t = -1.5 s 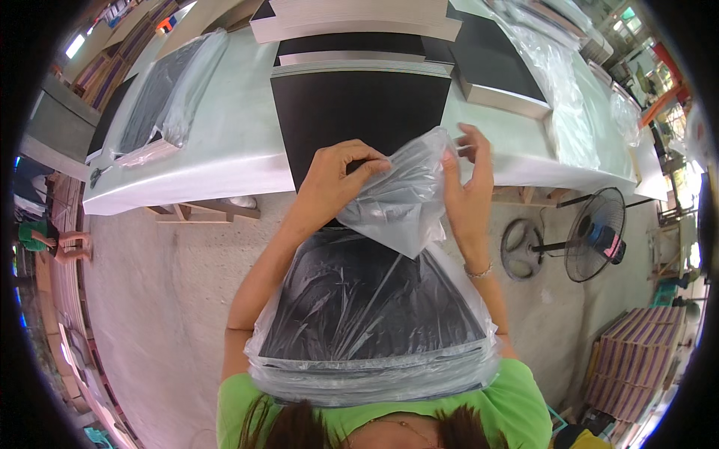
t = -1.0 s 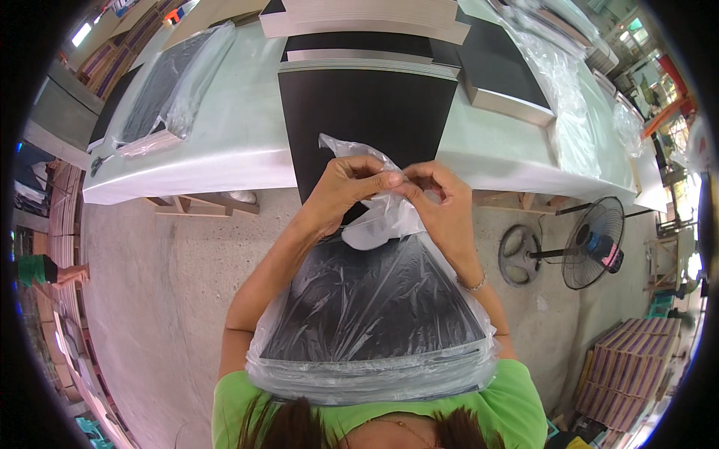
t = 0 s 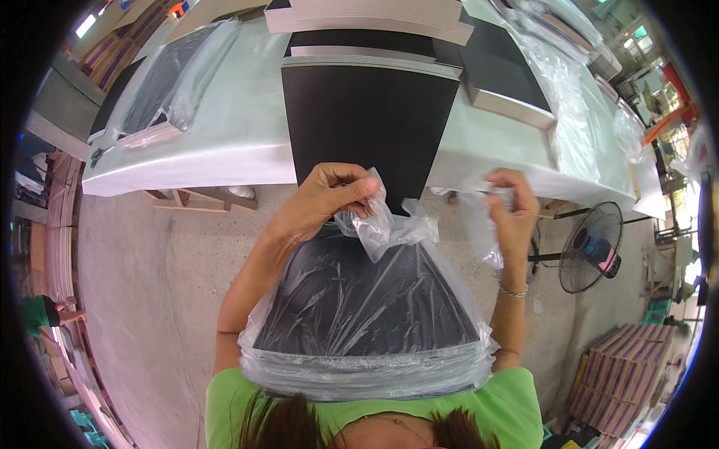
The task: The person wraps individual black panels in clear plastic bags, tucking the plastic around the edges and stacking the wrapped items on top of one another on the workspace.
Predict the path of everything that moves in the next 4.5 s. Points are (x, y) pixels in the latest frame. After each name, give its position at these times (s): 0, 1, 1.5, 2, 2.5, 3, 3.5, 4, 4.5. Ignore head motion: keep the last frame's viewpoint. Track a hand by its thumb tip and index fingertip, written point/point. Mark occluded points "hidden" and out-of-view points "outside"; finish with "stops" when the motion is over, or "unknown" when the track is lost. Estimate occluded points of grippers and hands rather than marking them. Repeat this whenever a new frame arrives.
clear plastic bag: (376, 222) (396, 198) (393, 207) (355, 192) (400, 204) (400, 213) (376, 183) (378, 136) (372, 108)
clear plastic bag: (483, 224) hidden hidden (389, 277) (383, 274) (378, 271) (374, 269) (394, 243) (398, 186)
black panel with white back: (368, 126) (368, 126) (368, 126) (368, 126) (368, 126) (368, 126) (368, 126) (368, 126) (363, 142)
left hand: (375, 185)/(376, 189) (335, 173)/(328, 179) (379, 155)/(382, 156) (293, 143)/(316, 145) (334, 171)/(350, 181) (293, 160)/(326, 191) (234, 134)/(266, 114) (278, 136)/(276, 121) (265, 121)/(288, 74)
right hand: (482, 191)/(488, 179) (467, 187)/(464, 191) (441, 262)/(420, 246) (468, 229)/(423, 214) (487, 173)/(467, 170) (515, 184)/(495, 168) (498, 228)/(455, 209) (480, 157)/(482, 140) (482, 129)/(464, 84)

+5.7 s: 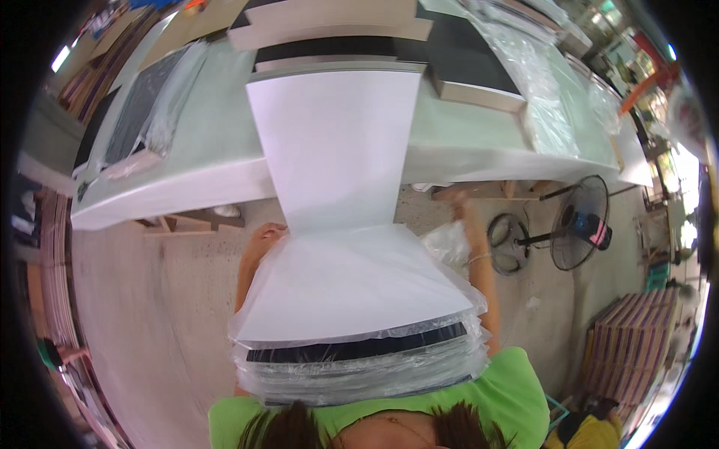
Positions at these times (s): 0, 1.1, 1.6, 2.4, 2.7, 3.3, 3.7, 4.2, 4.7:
clear plastic bag: (447, 242) (401, 202) (393, 204) (380, 211) (373, 210) (375, 216) (376, 216) (380, 216) (381, 207)
left hand: (281, 231)/(286, 233) (398, 213)/(391, 185) (395, 193)/(382, 180) (389, 186)/(388, 196) (390, 183)/(389, 192) (382, 177)/(380, 187) (386, 183)/(382, 188) (378, 184)/(371, 186) (347, 152)/(333, 139)
right hand: (463, 192)/(451, 197) (467, 145)/(409, 107) (457, 182)/(420, 112) (431, 199)/(392, 129) (374, 204)/(397, 136) (382, 203)/(414, 130) (388, 194)/(394, 150) (393, 183)/(395, 176) (397, 155)/(395, 155)

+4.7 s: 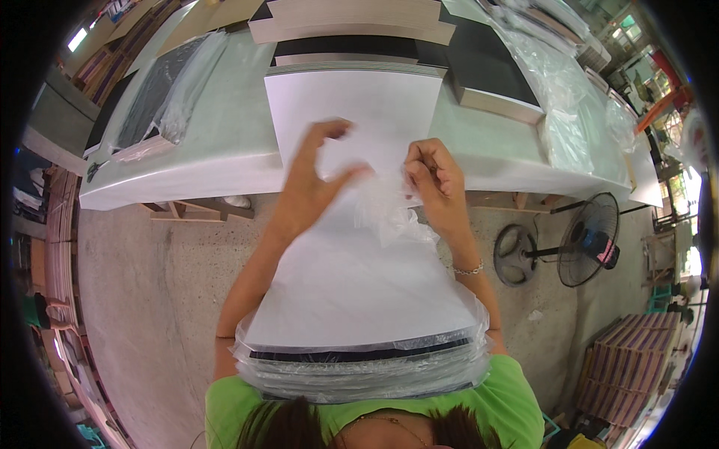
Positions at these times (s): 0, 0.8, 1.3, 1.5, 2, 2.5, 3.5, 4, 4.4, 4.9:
clear plastic bag: (391, 211) (314, 200) (408, 191) (361, 179) (316, 100) (266, 156) (350, 302) (363, 299) stops
black panel with white back: (359, 140) (359, 140) (359, 140) (359, 140) (338, 152) (313, 187) (350, 302) (364, 295) stops
left hand: (359, 153)/(346, 138) (249, 142)/(279, 121) (309, 244)/(315, 228) (290, 186)/(286, 167) (252, 117)/(275, 71) (237, 140)/(242, 94) (292, 229)/(292, 214) (293, 224)/(295, 219) (277, 231)/(278, 226) (263, 238)/(264, 232)
right hand: (410, 160)/(409, 159) (423, 219)/(384, 209) (540, 166)/(503, 117) (499, 164)/(463, 126) (446, 104)/(440, 75) (477, 120)/(472, 101) (410, 227)/(407, 216) (503, 162)/(504, 155) (548, 145)/(551, 148) (549, 142)/(552, 147)

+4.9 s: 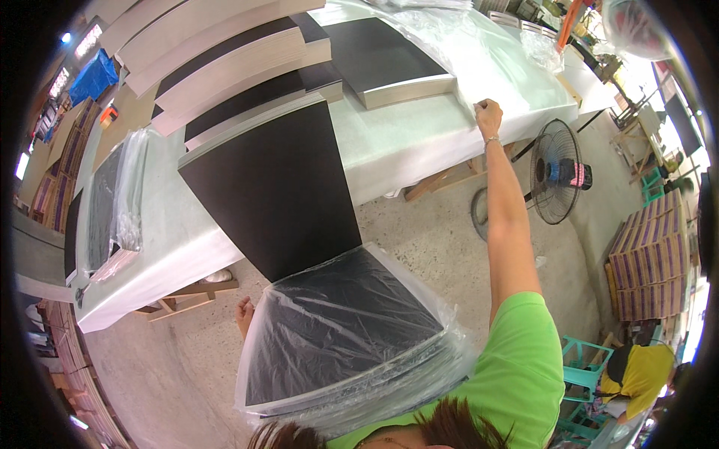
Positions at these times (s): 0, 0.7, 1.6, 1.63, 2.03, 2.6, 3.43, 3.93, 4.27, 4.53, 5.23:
clear plastic bag: hidden hidden (492, 110) (484, 113) (388, 237) (338, 234) (321, 223) (305, 229) (298, 234) (267, 229) (278, 225)
left hand: (249, 303)/(248, 297) (243, 308)/(242, 303) (256, 216)/(235, 186) (278, 219)/(252, 180) (313, 245)/(313, 235) (287, 228)/(293, 208) (276, 225)/(277, 227) (268, 219)/(268, 218) (274, 229)/(274, 229) (286, 236)/(288, 237) (278, 230)/(287, 231)
right hand: (474, 101)/(479, 105) (481, 85)/(485, 89) (460, 72)/(452, 67) (438, 97)/(428, 90) (454, 155)/(450, 151) (323, 229)/(302, 203) (356, 181)/(347, 175) (332, 192)/(332, 179) (322, 200)/(328, 188) (299, 260)/(293, 224) (303, 216)/(304, 212)

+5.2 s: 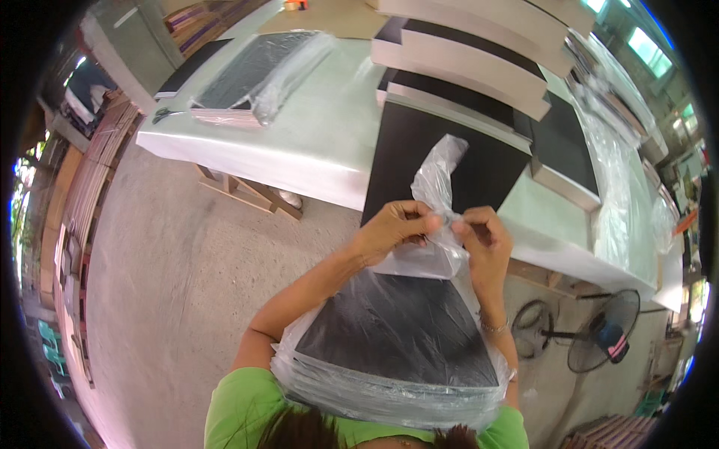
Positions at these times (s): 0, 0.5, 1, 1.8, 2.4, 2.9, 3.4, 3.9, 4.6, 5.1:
clear plastic bag: (433, 213) (412, 236) (440, 274) (439, 272) (435, 267) (433, 271) (435, 272) (452, 261) (455, 247) (478, 252)
clear plastic bag: hidden (521, 311) (501, 305) hidden hidden hidden hidden hidden (489, 325) (497, 318)
left hand: (433, 218)/(433, 223) (362, 177)/(370, 182) (435, 247)/(428, 244) (440, 238)/(435, 248) (440, 247)/(435, 242) (443, 257)/(438, 254) (442, 258)/(434, 253) (401, 194)/(394, 187) (373, 214)/(399, 221) (385, 213)/(410, 228)
right hand: (458, 223)/(461, 220) (558, 330)/(564, 323) (512, 265)/(522, 265) (463, 262)/(467, 245) (462, 254)/(469, 241) (456, 262)/(454, 242) (453, 264)/(450, 248) (484, 243)/(484, 240) (532, 254)/(501, 240) (589, 273)/(565, 229)

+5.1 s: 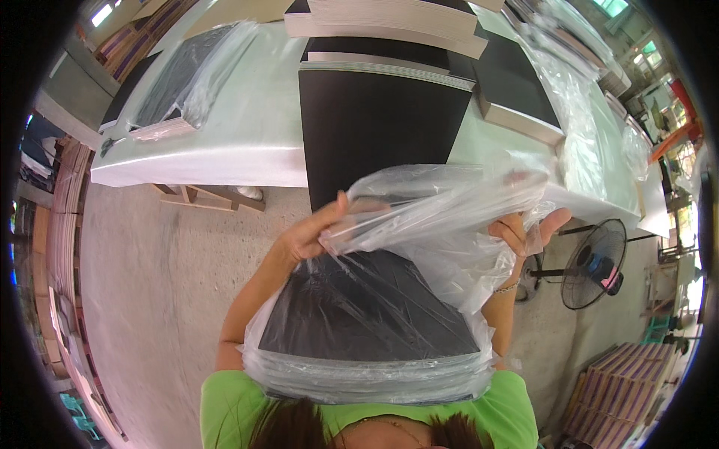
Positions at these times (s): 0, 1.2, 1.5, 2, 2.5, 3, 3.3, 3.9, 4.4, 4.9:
clear plastic bag: (433, 208) (381, 115) (380, 130) (374, 268) (379, 298) stops
clear plastic bag: (472, 275) (447, 214) (462, 223) (457, 240) (508, 233) (475, 186) (444, 198) (423, 209) (416, 217) (426, 202)
black panel with white back: (380, 128) (369, 170) (376, 189) (373, 268) (379, 294) stops
left hand: (329, 184)/(361, 195) (269, 137)/(294, 83) (268, 133)/(282, 97) (292, 237)/(300, 235) (325, 192)/(330, 192) (450, 208)/(438, 188) (445, 177)/(436, 169) (443, 183)/(434, 193) (437, 197)/(426, 192) (390, 151)/(371, 160)
right hand: (566, 212)/(529, 167) (498, 133)/(486, 98) (507, 144)/(501, 119) (443, 242)/(438, 243) (596, 187)/(563, 162) (588, 184)/(518, 90) (536, 183)/(480, 107) (504, 189)/(462, 128) (452, 194)/(446, 167) (501, 182)/(497, 179)

